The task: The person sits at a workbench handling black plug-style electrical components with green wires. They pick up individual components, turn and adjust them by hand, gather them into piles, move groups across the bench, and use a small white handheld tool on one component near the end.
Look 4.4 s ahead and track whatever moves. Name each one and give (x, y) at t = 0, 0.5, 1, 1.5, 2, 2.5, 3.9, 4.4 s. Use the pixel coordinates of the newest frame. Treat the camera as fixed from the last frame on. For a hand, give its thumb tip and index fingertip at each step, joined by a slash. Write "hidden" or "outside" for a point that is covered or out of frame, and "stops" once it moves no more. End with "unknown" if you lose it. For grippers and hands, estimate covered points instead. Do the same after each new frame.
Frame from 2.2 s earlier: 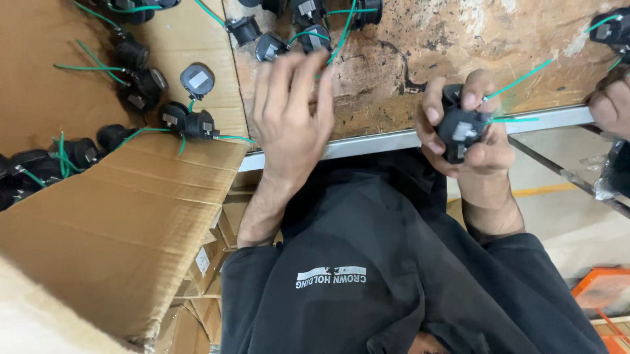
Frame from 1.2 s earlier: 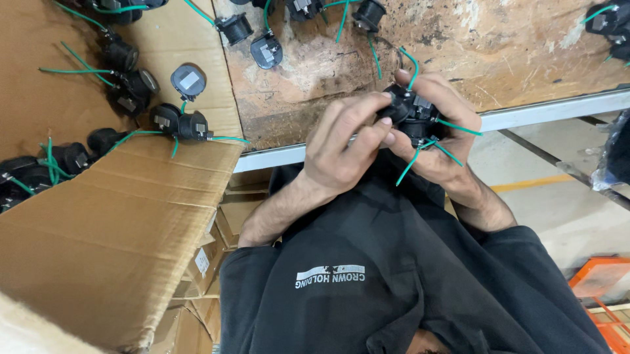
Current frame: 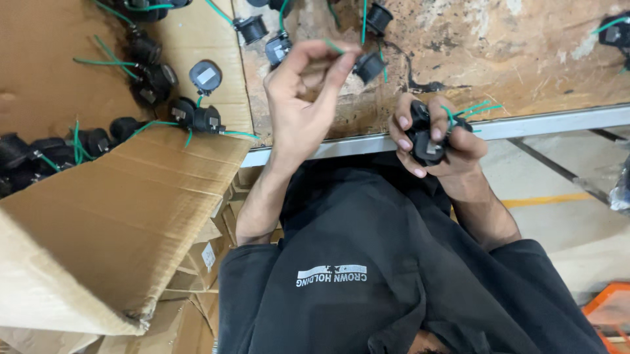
bunch of black components with green wires: (429, 136) (433, 134) (447, 118) (443, 117) (428, 113) (423, 108) (411, 102) (411, 102)
black component with green wire: (369, 67) (423, 115) (445, 99) (440, 94) (417, 87) (409, 75) (406, 68) (406, 67)
black component with green wire: (378, 19) (378, 19) (365, 65) (372, 115) (367, 101) (383, 125) (383, 111) (384, 109)
black component with green wire: hidden hidden outside outside outside outside (354, 72) (359, 86)
left hand: (345, 61)/(341, 49) (387, 100)/(396, 67) (365, 76)/(363, 35) (387, 113)/(379, 65) (384, 108)/(364, 53) (400, 127)/(382, 79) (355, 79)/(346, 48) (371, 97)/(363, 53)
right hand: (462, 135)/(440, 137) (465, 117)/(429, 100) (488, 88)/(444, 87) (482, 90)/(441, 71) (464, 91)/(429, 65) (456, 87)/(415, 56) (453, 80)/(414, 48) (453, 79)/(415, 44)

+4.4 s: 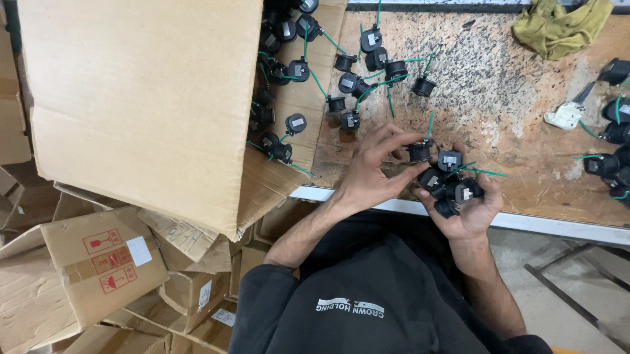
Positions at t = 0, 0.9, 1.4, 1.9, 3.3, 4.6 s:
black component with green wire: (418, 152) (418, 158) (420, 152) (419, 153) (427, 167) (434, 151)
black component with green wire: (423, 87) (423, 87) (423, 87) (423, 87) (420, 131) (436, 178)
left hand: (422, 167)/(424, 135) (425, 173)/(426, 135) (420, 166)/(421, 137) (418, 170)/(417, 136) (408, 151)/(413, 128) (355, 138)/(356, 114)
right hand: (487, 176)/(458, 147) (488, 175)/(459, 149) (487, 173)/(456, 146) (487, 186)/(458, 157) (497, 182)/(464, 154) (507, 171)/(469, 147)

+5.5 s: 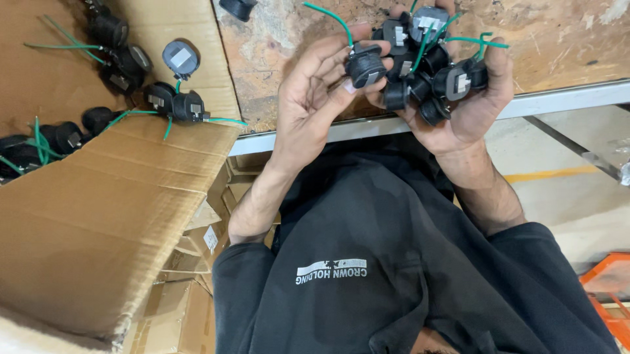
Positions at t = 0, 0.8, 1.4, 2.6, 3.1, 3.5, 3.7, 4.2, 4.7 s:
bunch of black components with green wires: (429, 69) (428, 68) (426, 66) (463, 68) hidden hidden hidden hidden hidden
black component with green wire: (429, 25) (430, 26) (430, 25) (473, 27) hidden hidden hidden hidden hidden
black component with green wire: (394, 36) (392, 38) (393, 38) (432, 31) hidden hidden hidden hidden hidden
black component with green wire: (396, 94) (397, 94) (396, 94) (434, 95) hidden hidden hidden hidden hidden
black component with green wire: (365, 66) (431, 72) (430, 72) (467, 73) hidden hidden hidden hidden hidden
black component with green wire: hidden (230, 3) (349, 62) hidden hidden hidden hidden hidden hidden
black component with green wire: (237, 7) hidden hidden (357, 81) (380, 104) (378, 99) (375, 98) (382, 82) (372, 76)
small white-handled blade tool: hidden hidden hidden hidden hidden hidden hidden (479, 81) (433, 75)
left hand: (354, 83)/(351, 35) (263, 29)/(255, 0) (352, 79)/(339, 38) (352, 97)/(347, 74) (378, 125)/(373, 91) (381, 118)/(376, 85) (380, 115)/(370, 81) (375, 103)/(367, 65) (361, 95)/(370, 60)
right hand: (504, 48)/(443, 22) (504, 49)/(441, 18) (505, 47)/(443, 21) (548, 61)/(494, 30) unknown

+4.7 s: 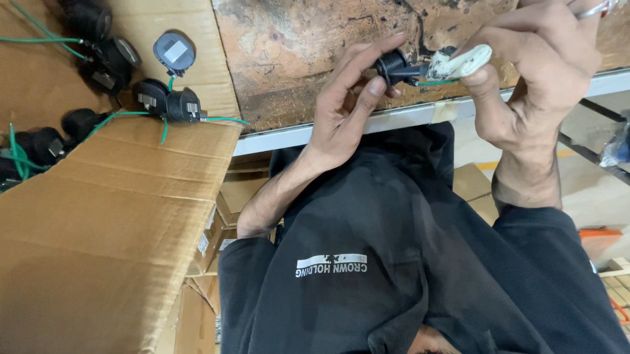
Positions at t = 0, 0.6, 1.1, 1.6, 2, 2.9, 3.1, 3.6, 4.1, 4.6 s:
black component with green wire: (393, 67) (396, 72) (392, 68) (391, 67) (398, 77) (453, 55) hidden hidden hidden hidden
small white-handled blade tool: (455, 65) (457, 64) (455, 72) (452, 76) (461, 60) outside stops
black component with green wire: hidden hidden hidden hidden hidden outside outside outside outside (406, 37)
black component with green wire: outside outside outside outside outside outside outside outside outside (329, 1)
left hand: (381, 87)/(392, 50) (382, 88)/(395, 55) (378, 89)/(389, 57) (376, 85)/(391, 56) (381, 88)/(400, 63) (398, 88)/(408, 48) (370, 58)/(367, 8) outside outside (395, 48)/(402, 5)
right hand: (464, 67)/(477, 47) (462, 71)/(477, 48) (464, 71)/(474, 53) (462, 72)/(472, 54) (472, 61)/(486, 45) (509, 51)/(497, 61) (580, 46)/(572, 45) (468, 38)/(476, 20) (420, 62)/(426, 44) (408, 62)/(427, 23)

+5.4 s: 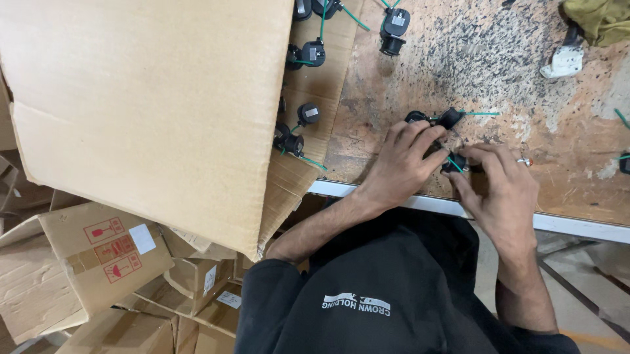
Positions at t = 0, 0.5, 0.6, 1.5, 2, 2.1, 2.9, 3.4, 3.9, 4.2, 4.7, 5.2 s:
black component with green wire: (455, 164) (483, 181) (483, 181) (474, 187) (462, 186) (460, 184) (470, 190) (513, 192) (483, 201) (489, 204) (491, 203) (503, 208)
black component with green wire: (415, 119) (415, 119) (415, 119) (415, 119) (415, 119) (415, 119) (415, 119) (420, 127) (432, 170) (460, 188) (468, 188) (470, 189)
left hand: (436, 163)/(445, 149) (462, 187)/(470, 159) (460, 186)/(470, 163) (456, 195)/(460, 183) (449, 182)/(448, 173) (447, 178)/(445, 171) (442, 180)/(445, 171) (408, 154)/(433, 130) (426, 185)/(428, 157) (447, 199)/(451, 170) (452, 197)/(460, 181) (441, 200)/(457, 186)
right hand: (447, 176)/(465, 149) (481, 194)/(496, 177) (485, 193)/(501, 173) (493, 190)/(473, 171) (451, 202)/(475, 165) (451, 201)/(477, 166) (469, 207)/(478, 182) (530, 210)/(498, 188) (447, 206)/(460, 188) (450, 206)/(464, 184) (456, 212)/(480, 188) (450, 207)/(478, 189)

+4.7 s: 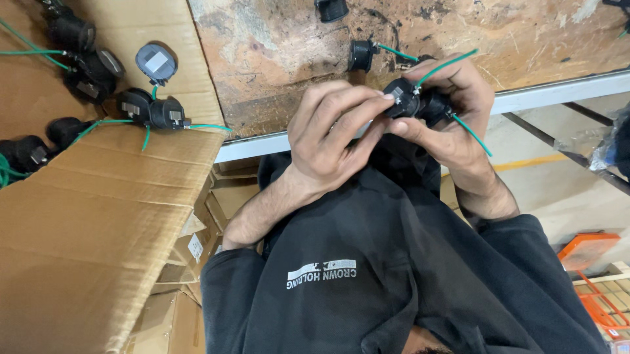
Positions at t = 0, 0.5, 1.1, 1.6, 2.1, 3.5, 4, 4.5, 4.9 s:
small white-handled blade tool: hidden hidden hidden hidden hidden hidden (448, 83) (424, 99) (424, 99)
black component with green wire: (434, 106) (449, 112) (444, 125) (459, 112) (423, 97) hidden hidden hidden hidden
black component with green wire: (401, 98) (403, 99) (398, 108) (465, 101) (419, 97) hidden hidden hidden hidden
black component with green wire: (361, 55) (361, 55) (361, 55) (362, 59) (379, 91) (373, 82) (354, 87) (354, 90) (355, 92)
left hand: (386, 112)/(387, 94) (373, 122)/(386, 101) (375, 138)/(375, 128) (353, 81)/(358, 39) (400, 110)/(367, 80) (374, 107)/(364, 63) (380, 106)/(362, 60) (383, 109)/(367, 64) (384, 109)/(368, 64)
right hand: (395, 126)/(420, 83) (387, 123)/(417, 89) (383, 123)/(413, 96) (424, 125)/(450, 94) (386, 109)/(404, 78) unknown

